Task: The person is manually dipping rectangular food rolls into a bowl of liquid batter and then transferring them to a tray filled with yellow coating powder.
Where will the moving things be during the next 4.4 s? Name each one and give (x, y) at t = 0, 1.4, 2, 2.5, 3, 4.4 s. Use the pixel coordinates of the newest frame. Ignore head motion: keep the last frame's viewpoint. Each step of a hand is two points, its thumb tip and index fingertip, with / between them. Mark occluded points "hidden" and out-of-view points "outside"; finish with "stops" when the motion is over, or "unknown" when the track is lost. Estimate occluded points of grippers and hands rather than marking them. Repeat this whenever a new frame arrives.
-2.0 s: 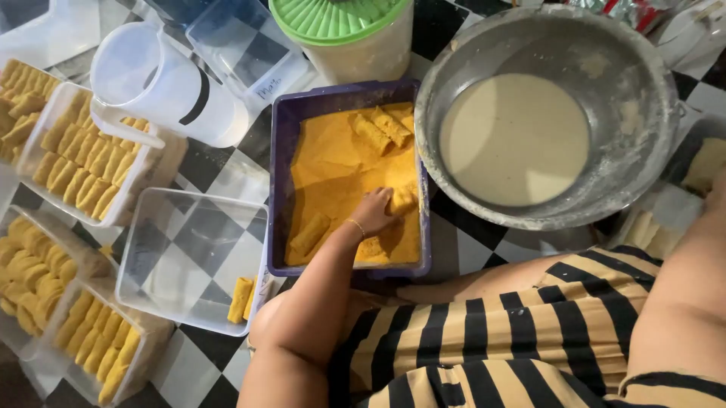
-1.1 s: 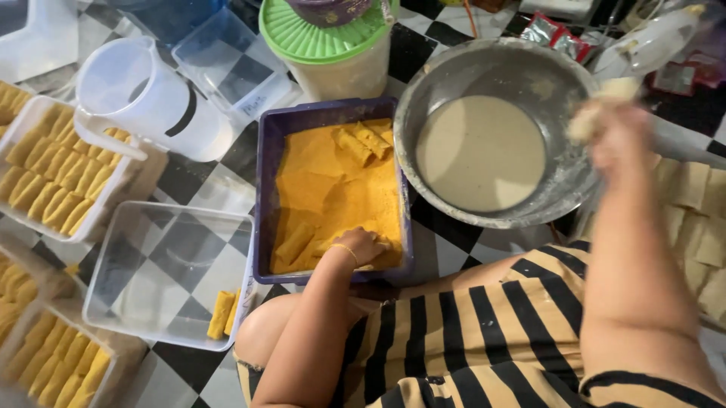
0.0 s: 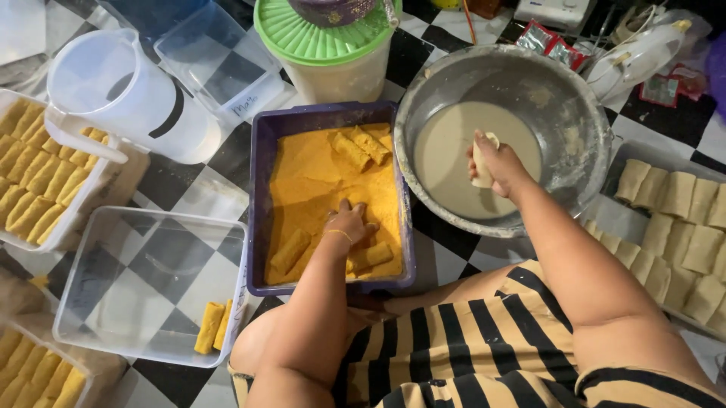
rectangular food roll: (484, 161) (365, 213) (374, 218) (374, 228) (366, 232) hidden
rectangular food roll: hidden (630, 171) hidden hidden (493, 153) (375, 189)
left hand: (376, 226)/(365, 205) (329, 178)/(335, 181) (387, 222)/(370, 218) (367, 233)/(370, 218) (375, 225)/(371, 221) (391, 208)/(385, 197)
right hand: (473, 138)/(468, 147) (623, 187)/(629, 180) unknown

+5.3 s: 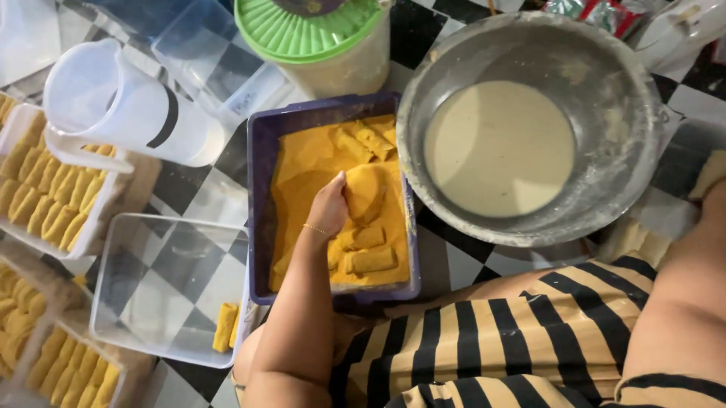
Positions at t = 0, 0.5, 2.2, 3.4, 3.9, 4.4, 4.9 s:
rectangular food roll: (363, 195) (374, 196) (315, 151) stops
rectangular food roll: hidden (713, 178) (395, 196) (368, 191) (369, 193) (372, 173) (346, 137)
rectangular food roll: hidden hidden hidden hidden hidden outside (528, 135)
left hand: (347, 189)/(348, 177) (376, 215)/(371, 192) (370, 178)/(365, 191) (378, 200)/(364, 193) (383, 204)/(367, 201) (380, 183)/(365, 185) (343, 159)/(316, 149)

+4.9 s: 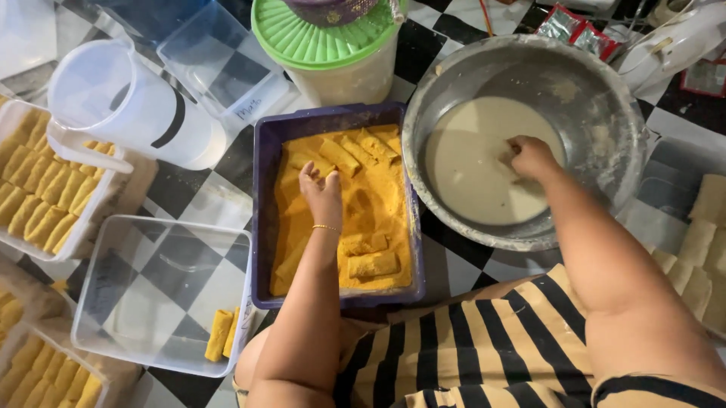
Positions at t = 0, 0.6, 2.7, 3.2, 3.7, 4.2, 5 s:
rectangular food roll: (512, 156) (501, 159) (383, 204) (367, 165) stops
rectangular food roll: hidden hidden hidden (519, 152) (508, 144) (439, 158) (357, 207)
left hand: (337, 174)/(310, 163) (383, 216)/(372, 191) (376, 227)/(374, 200) (350, 168)/(340, 157) (361, 208)/(328, 192) (358, 217)/(344, 209) (350, 177)/(344, 195)
right hand: (506, 159)/(507, 146) (489, 129)/(483, 152) (676, 100)/(679, 102) (518, 156)/(523, 142) (510, 123)/(491, 136) (440, 192)/(428, 147) (685, 138)/(687, 164)

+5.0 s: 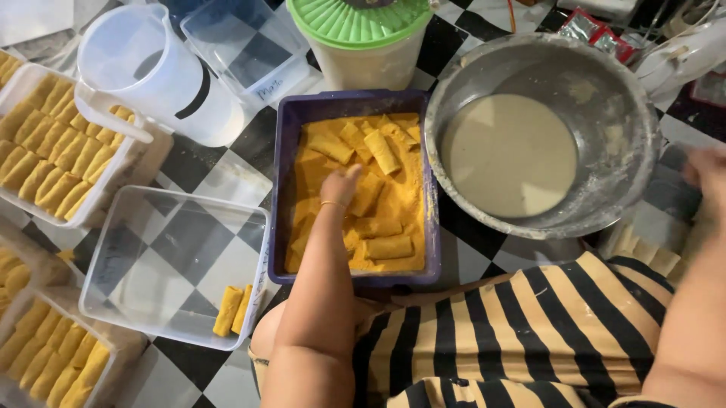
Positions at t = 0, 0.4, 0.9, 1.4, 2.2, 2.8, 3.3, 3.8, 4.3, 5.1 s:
rectangular food roll: (365, 195) (365, 191) (375, 191) (353, 189) (320, 157) (317, 169) stops
rectangular food roll: hidden hidden hidden hidden (533, 166) (517, 150) (459, 145) (383, 183) (367, 194) (388, 187)
left hand: (360, 164)/(353, 183) (356, 161)/(362, 175) (378, 207)/(371, 182) (364, 183)/(338, 179) (331, 157)/(316, 145) (380, 185)/(373, 170) (377, 211)/(357, 190) (394, 197)/(375, 184) (358, 173)/(343, 185) (381, 197)/(383, 178)
right hand: (687, 146)/(688, 172) (623, 234)/(639, 247) (614, 233)/(616, 237) (611, 235)/(616, 238) (526, 161)/(536, 147) (512, 138)/(499, 146) (455, 165)/(455, 138) (458, 145)/(457, 133) (631, 239)/(650, 249) (649, 228)/(651, 239)

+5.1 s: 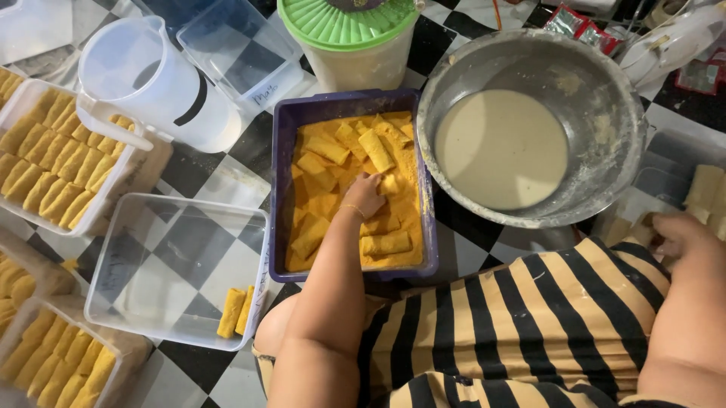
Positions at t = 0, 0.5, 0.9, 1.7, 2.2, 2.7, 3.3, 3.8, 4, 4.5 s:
rectangular food roll: (387, 185) (379, 188) (341, 161) (344, 149) stops
rectangular food roll: (647, 232) (582, 141) (514, 176) (510, 143) (384, 192) (376, 193) (389, 188) (384, 182) (377, 186) (351, 182)
rectangular food roll: hidden hidden hidden hidden hidden hidden hidden (632, 222) (685, 180) (521, 164)
left hand: (380, 196)/(381, 178) (390, 196)/(376, 199) (352, 160)/(337, 160) (389, 201)/(363, 187) (380, 211)/(378, 201) (370, 171)/(359, 178) (393, 203)/(374, 180) (380, 197)/(372, 178) (378, 201)/(386, 185) (358, 190)/(346, 178)
right hand: (648, 217)/(650, 228) (580, 141)/(581, 131) (504, 166)/(505, 152) (498, 132)/(505, 122) (397, 175)/(395, 173) (647, 148)/(648, 152) (606, 226)/(621, 240) (635, 209)/(640, 214) (673, 181)/(682, 173) (519, 161)/(522, 150)

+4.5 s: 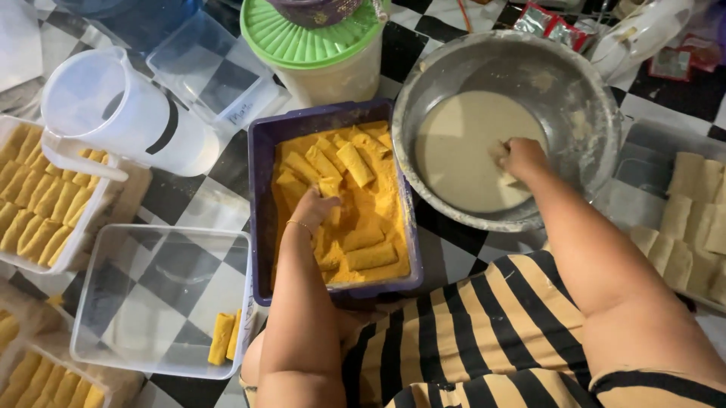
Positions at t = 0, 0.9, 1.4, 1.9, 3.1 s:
rectangular food roll: (330, 196) (301, 177) stops
rectangular food roll: (503, 162) (493, 142) (387, 209) (366, 187) (380, 205)
left hand: (340, 203)/(327, 191) (375, 206)/(360, 196) (377, 224)/(368, 210) (385, 193)/(373, 196) (391, 204)/(372, 202)
right hand: (500, 159)/(502, 148) (488, 123)/(476, 135) (391, 194)/(384, 191) (506, 155)/(503, 147) (507, 158)/(505, 153)

